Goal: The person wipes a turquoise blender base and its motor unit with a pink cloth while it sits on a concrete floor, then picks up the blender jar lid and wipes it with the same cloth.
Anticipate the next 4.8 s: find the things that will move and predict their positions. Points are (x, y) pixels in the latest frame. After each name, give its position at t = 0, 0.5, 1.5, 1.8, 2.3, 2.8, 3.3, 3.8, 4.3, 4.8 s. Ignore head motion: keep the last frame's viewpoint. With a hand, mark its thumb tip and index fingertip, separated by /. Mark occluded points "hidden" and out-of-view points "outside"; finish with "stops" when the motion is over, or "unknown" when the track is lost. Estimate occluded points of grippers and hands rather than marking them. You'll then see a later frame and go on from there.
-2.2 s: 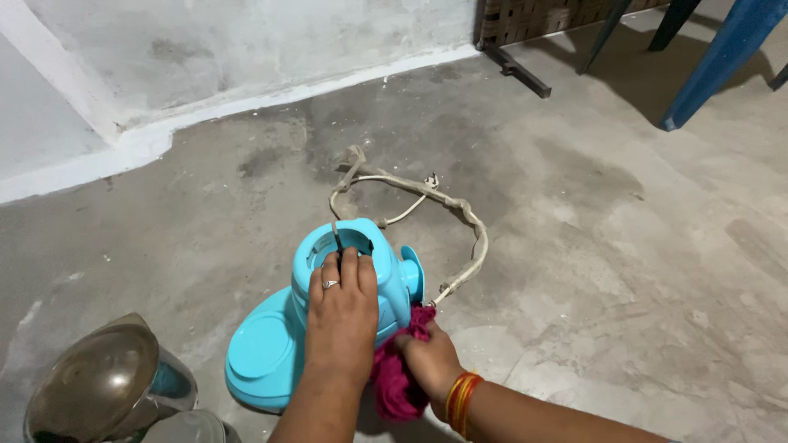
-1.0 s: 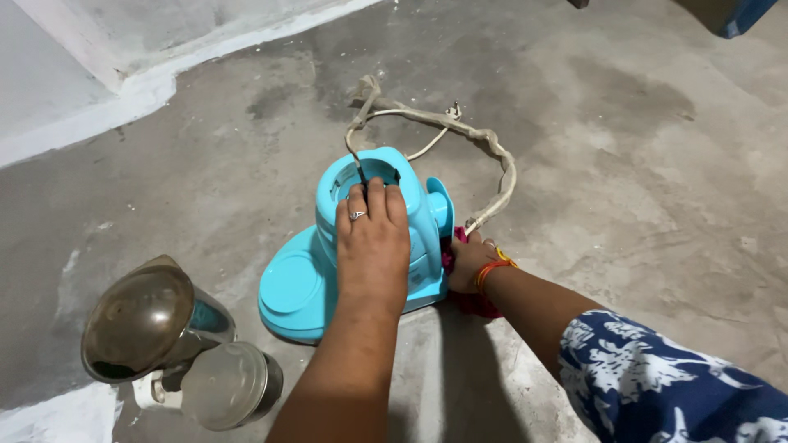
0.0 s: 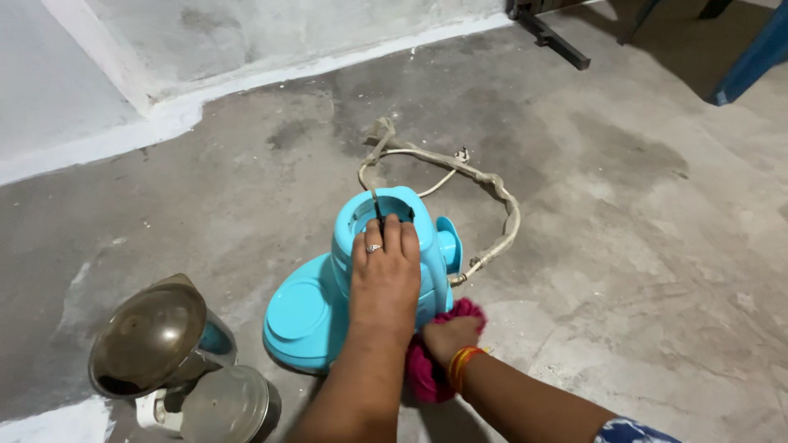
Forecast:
pink cloth: (437, 353) (331, 348) (466, 320) (449, 334) (466, 329) (432, 326) (441, 288) (446, 288) (443, 325) (534, 278)
left hand: (400, 270)/(400, 223) (399, 270)/(401, 223) (403, 259)/(404, 217) (400, 266)/(403, 221) (402, 265)/(401, 219) (397, 263)/(399, 218) (398, 259)/(400, 217) (401, 258)/(401, 219) (400, 269)/(402, 221) (400, 288)/(390, 234)
right hand: (420, 319)/(465, 321) (360, 362)/(402, 316) (442, 317)/(449, 295) (441, 344)/(445, 292) (443, 321)/(446, 289) (413, 337)/(450, 278) (416, 332)/(452, 257) (431, 271)/(439, 206) (433, 357)/(450, 275) (509, 241)/(514, 241)

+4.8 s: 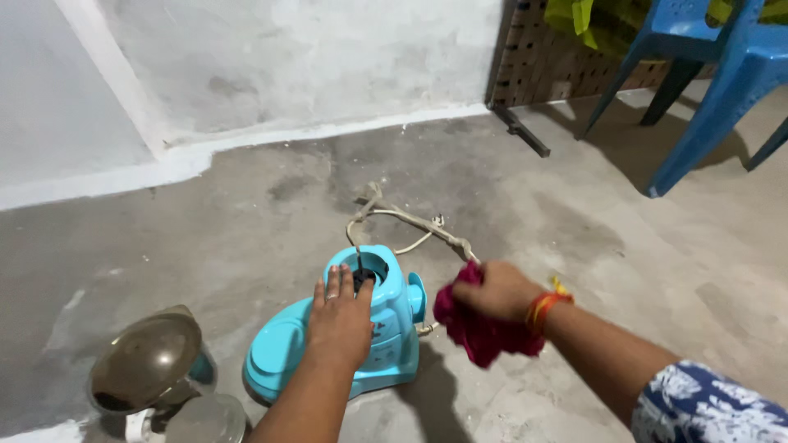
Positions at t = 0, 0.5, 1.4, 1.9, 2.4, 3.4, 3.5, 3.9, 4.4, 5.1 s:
pink cloth: (478, 325) (416, 268) (413, 298) (412, 315) (408, 310) (405, 295) (406, 294) (443, 341) (406, 270) (407, 287)
left hand: (369, 325)/(366, 279) (391, 263)/(362, 236) (390, 251)/(369, 239) stops
right hand: (458, 292)/(465, 293) (430, 244)/(435, 222) (400, 254)/(403, 256) (406, 274)/(408, 274) (405, 272)/(401, 265) (405, 295)/(405, 276) (407, 309)/(407, 282) (445, 345)/(436, 332) (401, 259)/(399, 260) (405, 268)/(411, 268)

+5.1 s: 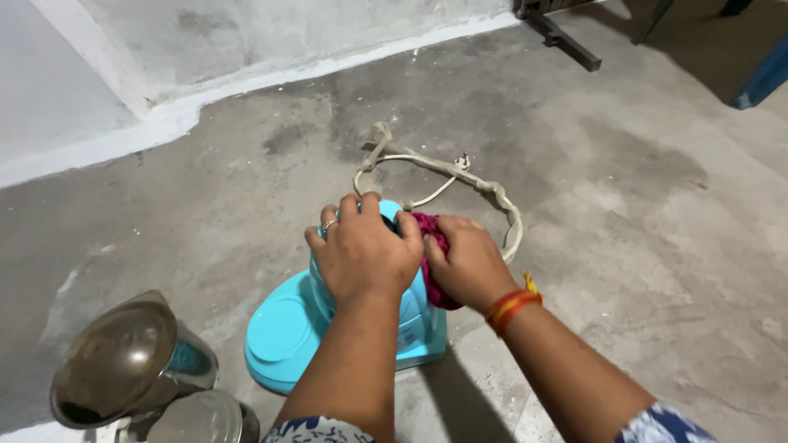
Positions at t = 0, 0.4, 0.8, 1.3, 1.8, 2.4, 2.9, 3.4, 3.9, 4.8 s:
pink cloth: (431, 261) (445, 261) (430, 289) (442, 264) (438, 293) (431, 291) (451, 263) (439, 271) (458, 337) (480, 263)
right hand: (426, 238)/(434, 235) (406, 213)/(414, 220) (432, 272)/(429, 256) (408, 207)/(422, 208) (429, 247)/(429, 242) (426, 252)/(427, 244) (415, 215)/(421, 218) (438, 295)/(438, 269) (470, 359)/(467, 332) (486, 243)/(467, 244)

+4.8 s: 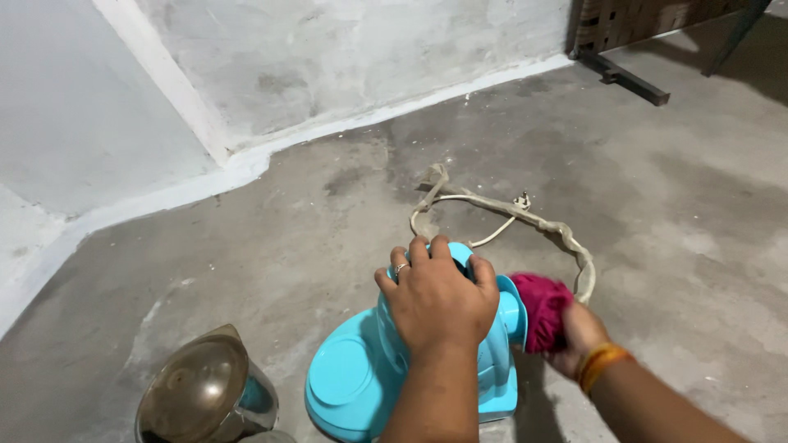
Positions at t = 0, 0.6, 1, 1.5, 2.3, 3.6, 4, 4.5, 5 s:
pink cloth: (542, 310) (505, 404) (507, 390) (502, 414) (526, 400) outside outside outside outside
left hand: (474, 260)/(441, 245) (472, 261)/(439, 243) (469, 262)/(435, 247) (467, 261)/(435, 246) (471, 263)/(436, 246) (414, 440)/outside outside (372, 441)/outside (397, 435)/(395, 429)
right hand: (549, 289)/(527, 289) (516, 395)/(512, 365) (508, 391)/(514, 357) (495, 416)/(515, 397) (487, 406)/(508, 401) (445, 416)/(441, 414) (458, 403)/(455, 398) (464, 408)/(459, 405) (471, 407)/(462, 412)

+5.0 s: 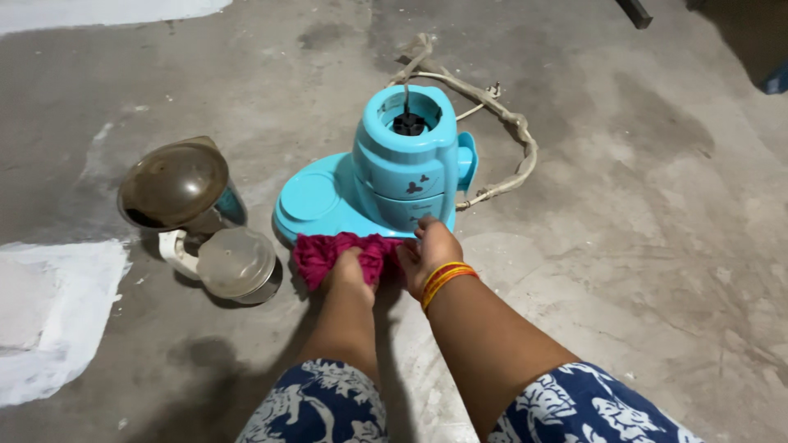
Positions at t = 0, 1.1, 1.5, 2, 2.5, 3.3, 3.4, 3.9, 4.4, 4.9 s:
pink cloth: (347, 256) (336, 224) (407, 237) (375, 238) (379, 241) (374, 248) (375, 252) (386, 251) (357, 241) (359, 250)
left hand: (359, 246)/(356, 246) (342, 269)/(326, 261) (362, 251)/(332, 214) (355, 250)/(336, 214) (354, 266)/(345, 220) (343, 257)/(336, 223) (341, 257)/(337, 221) (342, 270)/(341, 230) (348, 255)/(331, 225) (345, 255)/(337, 226)
right hand: (425, 219)/(416, 227) (334, 237)/(347, 210) (416, 239)/(442, 259) (368, 246)/(385, 242) (372, 248)/(396, 250) (359, 266)/(350, 268) (374, 264)/(365, 264) (384, 255)/(391, 251) (349, 284)/(359, 240) (340, 298)/(359, 257)

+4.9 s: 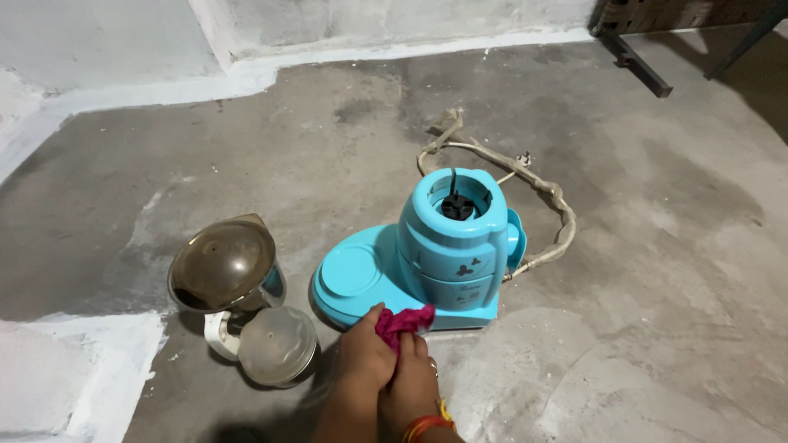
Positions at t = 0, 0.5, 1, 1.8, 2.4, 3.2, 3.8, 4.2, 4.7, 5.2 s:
pink cloth: (401, 324) (397, 308) (409, 315) (376, 282) (376, 312) (391, 333) (401, 336) (374, 296) (356, 295) (395, 318)
left hand: (390, 333)/(381, 301) (393, 326)/(376, 300) (390, 334)/(376, 304) (367, 303)/(357, 266) (385, 326)/(350, 302) (394, 335)/(372, 340) (397, 333)/(383, 342) (387, 298)/(356, 292) (389, 287)/(340, 300) (405, 317)/(375, 324)
right hand: (383, 377)/(402, 331) (380, 367)/(396, 327) (379, 373)/(413, 328) (436, 208)/(436, 184) (426, 273)/(429, 203) (424, 276)/(432, 204) (422, 274)/(430, 200) (421, 274)/(431, 200) (420, 278)/(431, 200) (417, 280)/(431, 199)

